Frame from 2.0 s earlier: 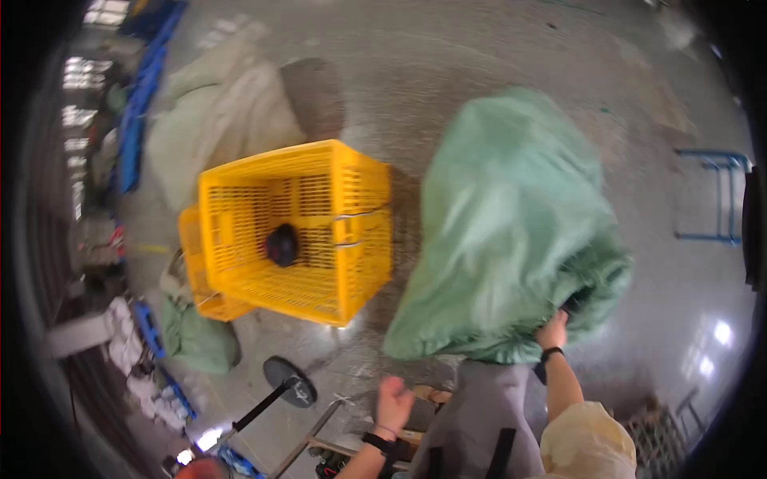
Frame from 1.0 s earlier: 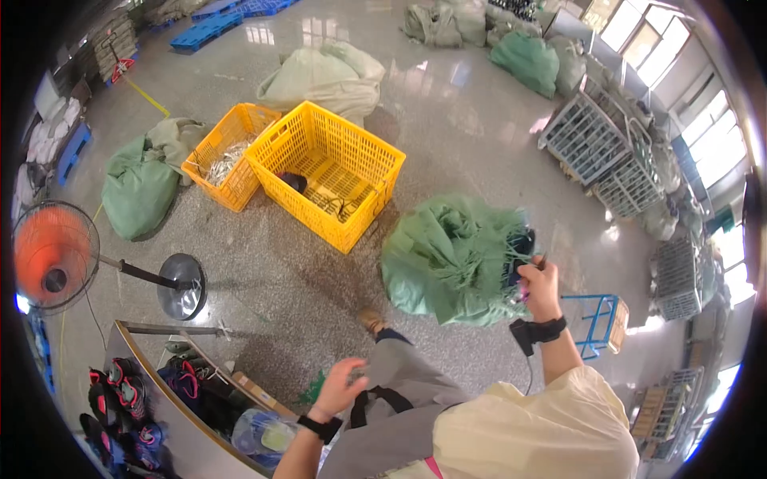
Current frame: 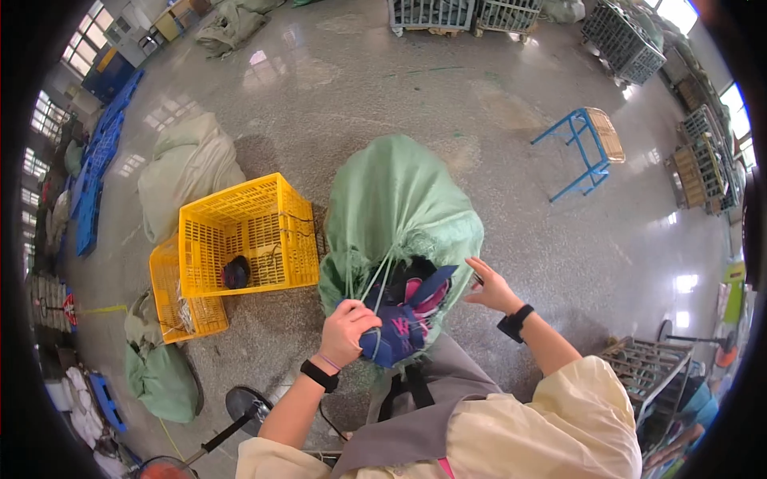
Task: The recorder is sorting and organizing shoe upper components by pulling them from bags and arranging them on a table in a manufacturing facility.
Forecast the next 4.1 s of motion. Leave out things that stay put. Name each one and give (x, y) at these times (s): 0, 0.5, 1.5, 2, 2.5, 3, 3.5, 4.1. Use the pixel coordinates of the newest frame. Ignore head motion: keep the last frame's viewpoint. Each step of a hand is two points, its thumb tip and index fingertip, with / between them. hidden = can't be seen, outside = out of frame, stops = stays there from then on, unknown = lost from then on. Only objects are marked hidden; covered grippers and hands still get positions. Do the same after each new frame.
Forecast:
green woven sack: (398, 210) (338, 246) hidden hidden hidden hidden hidden hidden
bundle of blue and pink shoe uppers: (404, 314) (431, 278) outside outside outside outside outside outside
left hand: (370, 330)/(377, 325) (283, 374)/(283, 376) outside outside outside outside outside outside
right hand: (465, 293)/(466, 270) (526, 244)/(536, 245) unknown

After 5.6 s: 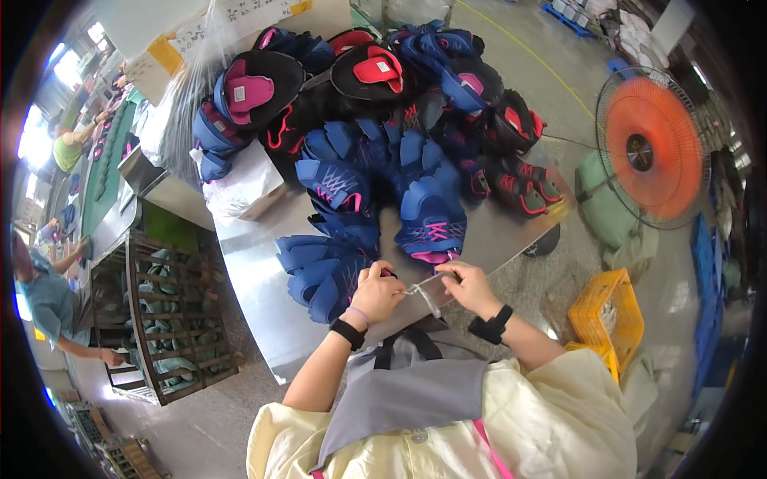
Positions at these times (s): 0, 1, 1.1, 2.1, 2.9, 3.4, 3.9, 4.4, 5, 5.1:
bundle of blue and pink shoe uppers: (372, 216) (366, 216) (368, 216) (366, 208) (386, 183) (365, 183) (363, 197) (402, 192) (408, 180) (408, 180)
white tie string: (422, 291) (443, 275) (457, 279) (463, 273) (468, 274) (416, 237) (366, 203) (323, 174) (372, 84) (324, 113)
left hand: (402, 298)/(402, 294) (393, 290)/(397, 285) (392, 292)/(396, 287) (434, 281)/(448, 262) (365, 189)/(358, 162) (341, 220)/(324, 186) (337, 222)/(317, 199) (316, 225)/(293, 212) (322, 218)/(301, 204) (320, 221)/(298, 199)
right hand: (441, 282)/(438, 272) (489, 255)/(487, 268) (551, 248)/(547, 262) (474, 275)/(478, 273) (473, 210)/(465, 196) (333, 183)/(318, 182) (361, 164)/(351, 155) (335, 165)/(331, 156) (404, 87)/(402, 82) (384, 99)/(380, 86)

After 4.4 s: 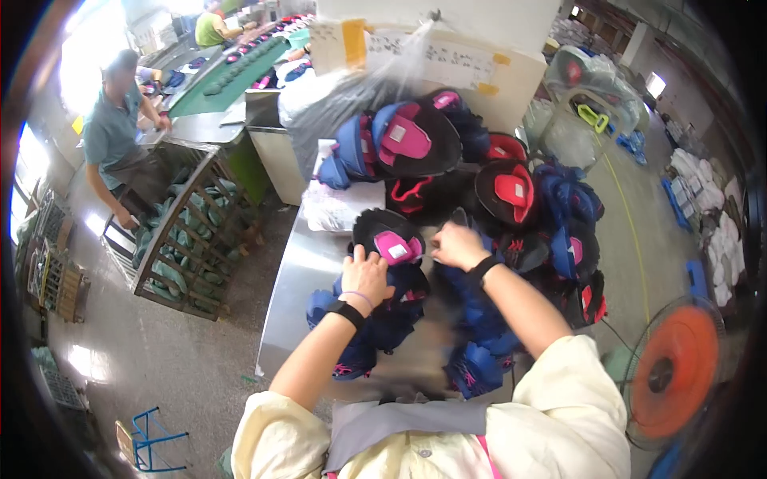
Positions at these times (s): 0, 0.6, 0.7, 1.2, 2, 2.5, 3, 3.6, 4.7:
bundle of blue and pink shoe uppers: (473, 311) (482, 303) (482, 303) (482, 303) (482, 303) (482, 303) (482, 303) (482, 303) (384, 360)
stack of blue and pink shoe uppers: (372, 299) (363, 317) (370, 319) (344, 318) (288, 330) (272, 240) (252, 23) hidden (262, 54)
white tie string: (427, 255) (510, 209) (460, 207) (460, 207) (460, 207) (460, 207) (460, 207) (460, 207) (523, 420)
left hand: (393, 290)/(382, 267) (400, 287)/(392, 264) (398, 289)/(393, 260) (333, 384)/(308, 342) (265, 365)/(276, 331) (238, 267)/(270, 221) (261, 84)/(264, 76) (282, 81)/(276, 73) (357, 266)/(357, 262)
right hand: (440, 254)/(441, 244) (529, 225)/(530, 219) (511, 228)/(514, 214) (397, 289)/(416, 264) (361, 364)/(374, 357) (313, 328)/(353, 315) (271, 31)/(286, 28) (266, 142)/(269, 138) (539, 470)/(532, 468)

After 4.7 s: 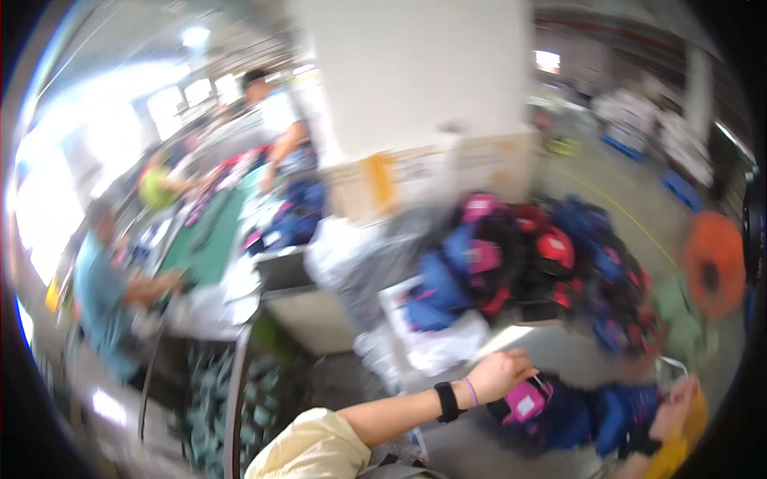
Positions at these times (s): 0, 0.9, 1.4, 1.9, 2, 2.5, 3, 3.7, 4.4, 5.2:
bundle of blue and pink shoe uppers: (575, 416) hidden hidden hidden (86, 425) (82, 385) (78, 313) (117, 238) (85, 249) hidden
white tie string: (671, 365) outside hidden (97, 420) (95, 407) (90, 355) (92, 317) (129, 272) (65, 304) (72, 397)
small black scissors: hidden outside (116, 467) (92, 418) (93, 407) hidden hidden hidden hidden hidden
right hand: (690, 384)/(685, 387) (132, 478)/outside unknown

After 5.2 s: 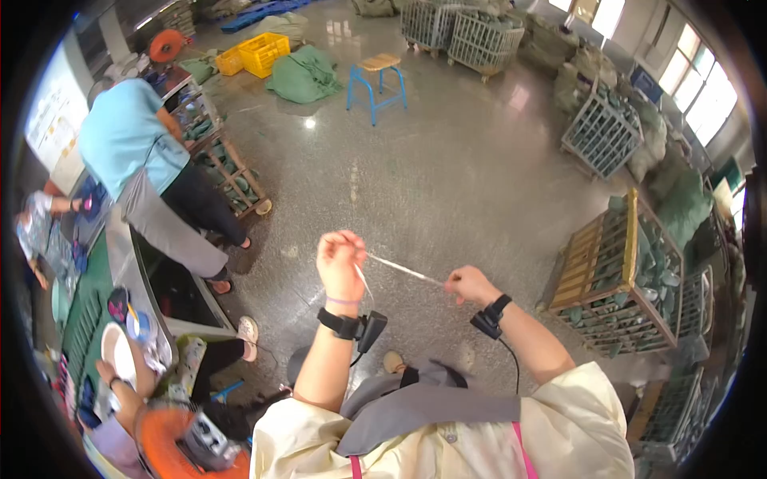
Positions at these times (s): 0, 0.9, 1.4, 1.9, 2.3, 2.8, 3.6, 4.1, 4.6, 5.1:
white tie string: (401, 268) (303, 104) (274, 63) (228, 57) (211, 59) (220, 43) (219, 35) hidden hidden hidden
small black scissors: hidden hidden hidden (231, 57) (212, 55) (224, 43) (250, 40) (251, 40) (246, 54) (265, 58)
left hand: (347, 243)/(340, 242) (268, 126)/(263, 127) (268, 64)/(270, 70) (228, 60)/(231, 60) (207, 60)/(210, 60) (219, 43)/(218, 43) (218, 36)/(217, 35) (249, 41)/(252, 42) (247, 55)/(246, 57) (266, 60)/(266, 61)
right hand: (443, 286)/(445, 290) (325, 98)/(327, 101) (279, 59)/(280, 61) (225, 56)/(225, 56) (211, 56)/(211, 58) (221, 43)/(220, 45) (253, 40)/(252, 40) (253, 38)/(255, 41) (285, 71)/(297, 71) (288, 78)/(289, 79)

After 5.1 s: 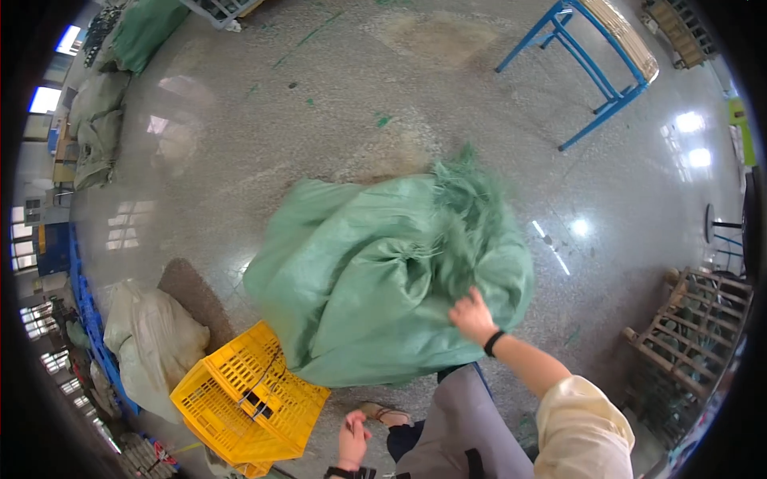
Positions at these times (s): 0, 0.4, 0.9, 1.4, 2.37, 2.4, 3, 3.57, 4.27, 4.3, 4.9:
green woven sack: (383, 275) (392, 304) (383, 301) (354, 339) hidden hidden hidden hidden hidden hidden hidden
bundle of blue and pink shoe uppers: hidden hidden (466, 275) (489, 328) hidden hidden hidden outside outside outside hidden
small black scissors: (350, 426) (379, 426) (415, 423) outside outside outside hidden outside outside outside hidden
left hand: (361, 423)/(360, 418) (425, 402)/(429, 381) (405, 423)/(405, 415) (416, 442)/(415, 435) unknown
right hand: (462, 321)/(461, 317) (481, 414)/(477, 389) (466, 299)/(466, 299) (575, 325)/(577, 314) unknown

